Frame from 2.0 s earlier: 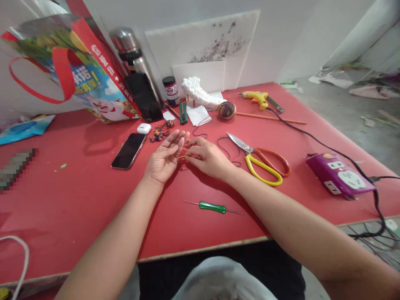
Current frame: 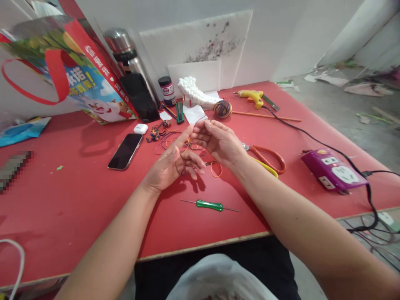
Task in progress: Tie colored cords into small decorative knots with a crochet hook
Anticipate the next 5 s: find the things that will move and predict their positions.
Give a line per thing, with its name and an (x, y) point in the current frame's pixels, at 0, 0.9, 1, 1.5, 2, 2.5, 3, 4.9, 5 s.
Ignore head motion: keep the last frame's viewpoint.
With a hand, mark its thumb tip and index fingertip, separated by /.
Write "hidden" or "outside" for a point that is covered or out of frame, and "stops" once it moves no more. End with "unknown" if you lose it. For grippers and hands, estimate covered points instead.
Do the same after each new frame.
thin multicolored cord: (193, 148) (192, 159) (193, 160) (188, 145) (187, 145) (188, 147) (188, 147) (185, 153) (183, 156)
left hand: (178, 145)/(200, 127) (184, 152)/(206, 153) (185, 154)/(202, 151) (173, 146)/(182, 124) (170, 143)/(179, 153) (162, 131)/(185, 127) (165, 133)/(186, 125) unknown
right hand: (201, 120)/(198, 125) (194, 140)/(184, 153) (193, 141)/(185, 154) (195, 132)/(191, 140) (193, 132)/(191, 138) (187, 146)/(188, 150) (188, 149)/(188, 154) (188, 146)/(191, 150) (182, 158)/(187, 163)

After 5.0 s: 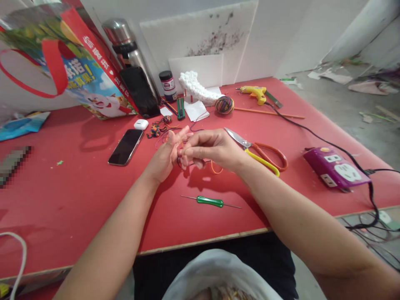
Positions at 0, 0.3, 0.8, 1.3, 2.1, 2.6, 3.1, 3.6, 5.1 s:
thin multicolored cord: (184, 152) (185, 142) (188, 140) (192, 141) (190, 139) (189, 139) (194, 140) (195, 144) (178, 143)
left hand: (174, 128)/(193, 127) (160, 120)/(178, 115) (150, 119)/(177, 116) (150, 121)/(179, 116) (148, 121)/(175, 114) (148, 120)/(174, 113) (158, 122)/(181, 118) (176, 130)/(198, 135) (176, 134)/(182, 125)
right hand: (183, 152)/(188, 158) (179, 156)/(185, 158) (192, 130)/(199, 133) (195, 128)/(200, 132) (194, 134)/(198, 136) (194, 135)/(197, 138) (197, 128)/(202, 132) (197, 139)/(201, 144) (179, 152)/(178, 158)

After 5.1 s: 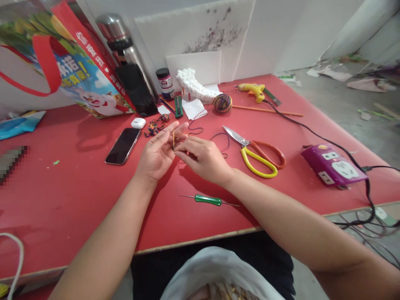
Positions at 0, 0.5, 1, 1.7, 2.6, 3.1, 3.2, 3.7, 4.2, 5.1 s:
green double-ended crochet hook: (208, 200) (208, 200) (208, 200) (208, 200) (200, 169) (195, 164) (196, 164) (194, 163) (193, 161) (196, 158)
thin multicolored cord: (175, 142) (176, 146) (188, 139) (189, 143) (182, 144) (180, 135) stops
left hand: (173, 133)/(179, 124) (175, 139)/(177, 124) (171, 142)/(174, 125) (171, 143)/(176, 118) (176, 145)/(183, 129) (186, 142)/(192, 138) (188, 142)/(193, 139) (186, 138)/(191, 141) (180, 135)/(188, 136) (181, 137)/(184, 138)
right hand: (176, 151)/(175, 158) (173, 156)/(181, 163) (191, 129)/(199, 146) (240, 140)/(236, 141) (192, 176)/(205, 180) (184, 165)/(194, 174) (185, 166)/(195, 175) (186, 165)/(193, 175) (186, 159)/(185, 168) (186, 153)/(194, 165)

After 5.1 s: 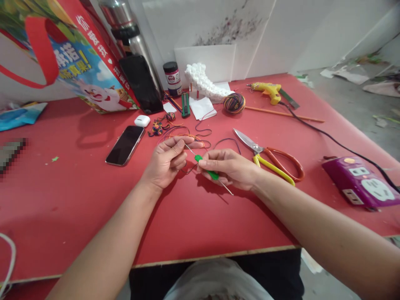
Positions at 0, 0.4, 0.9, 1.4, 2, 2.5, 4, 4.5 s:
green double-ended crochet hook: (207, 167) (206, 168) (207, 171) (209, 138) (204, 133) (256, 129) (226, 147) (221, 146)
thin multicolored cord: (189, 139) (189, 139) (191, 140) (189, 146) (195, 142) (198, 153) (192, 155) (190, 152)
left hand: (190, 142)/(193, 142) (186, 135)/(193, 141) (193, 140)/(195, 144) (210, 160)/(206, 162) (204, 154)/(202, 154) (186, 147)/(199, 139) (192, 151)/(203, 140) (195, 148)/(201, 136)
right hand: (197, 162)/(203, 173) (191, 166)/(205, 172) (190, 169)/(205, 172) (197, 124)/(212, 135) (224, 129)/(215, 113) (238, 114)/(237, 131) (216, 147)/(210, 151) (212, 144)/(204, 145)

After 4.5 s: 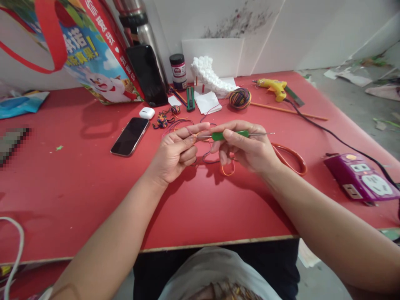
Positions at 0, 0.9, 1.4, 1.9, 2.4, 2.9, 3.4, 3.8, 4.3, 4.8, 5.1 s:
green double-ended crochet hook: (230, 135) (220, 144) (225, 138) (233, 136) (241, 139) (243, 140) (247, 141) (242, 144) (240, 134) (236, 130) (238, 130)
left hand: (202, 138)/(208, 126) (197, 137)/(204, 126) (193, 139)/(203, 129) (196, 144)/(207, 136) (198, 155)/(211, 148) (200, 160)/(215, 155) (199, 164)/(214, 164) (203, 170)/(221, 172) (206, 151)/(218, 140) (202, 141)/(213, 131) (202, 141)/(213, 131)
right hand: (221, 133)/(212, 135) (209, 145)/(201, 134) (213, 137)/(203, 132) (219, 137)/(210, 136) (225, 142)/(220, 145) (229, 143)/(219, 146) (233, 145)/(223, 148) (236, 143)/(226, 150) (235, 131)/(224, 140) (229, 125)/(221, 131) (228, 126)/(223, 131)

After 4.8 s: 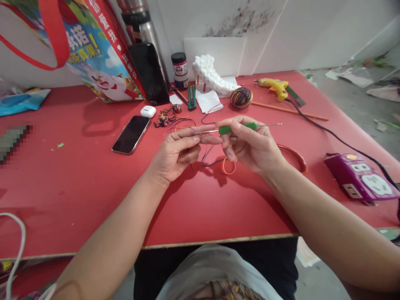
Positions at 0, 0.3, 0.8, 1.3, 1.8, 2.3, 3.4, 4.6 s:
left hand: (204, 139)/(215, 129) (204, 139)/(214, 129) (204, 140)/(214, 130) (209, 142)/(216, 130) (207, 139)/(215, 128) (207, 143)/(218, 128) (208, 138)/(215, 124) (211, 145)/(217, 136)
right hand: (231, 123)/(223, 129) (229, 124)/(224, 129) (231, 122)/(223, 128) (233, 122)/(224, 131) (232, 117)/(223, 124) (231, 119)/(223, 132) (228, 110)/(219, 123) (227, 127)/(222, 140)

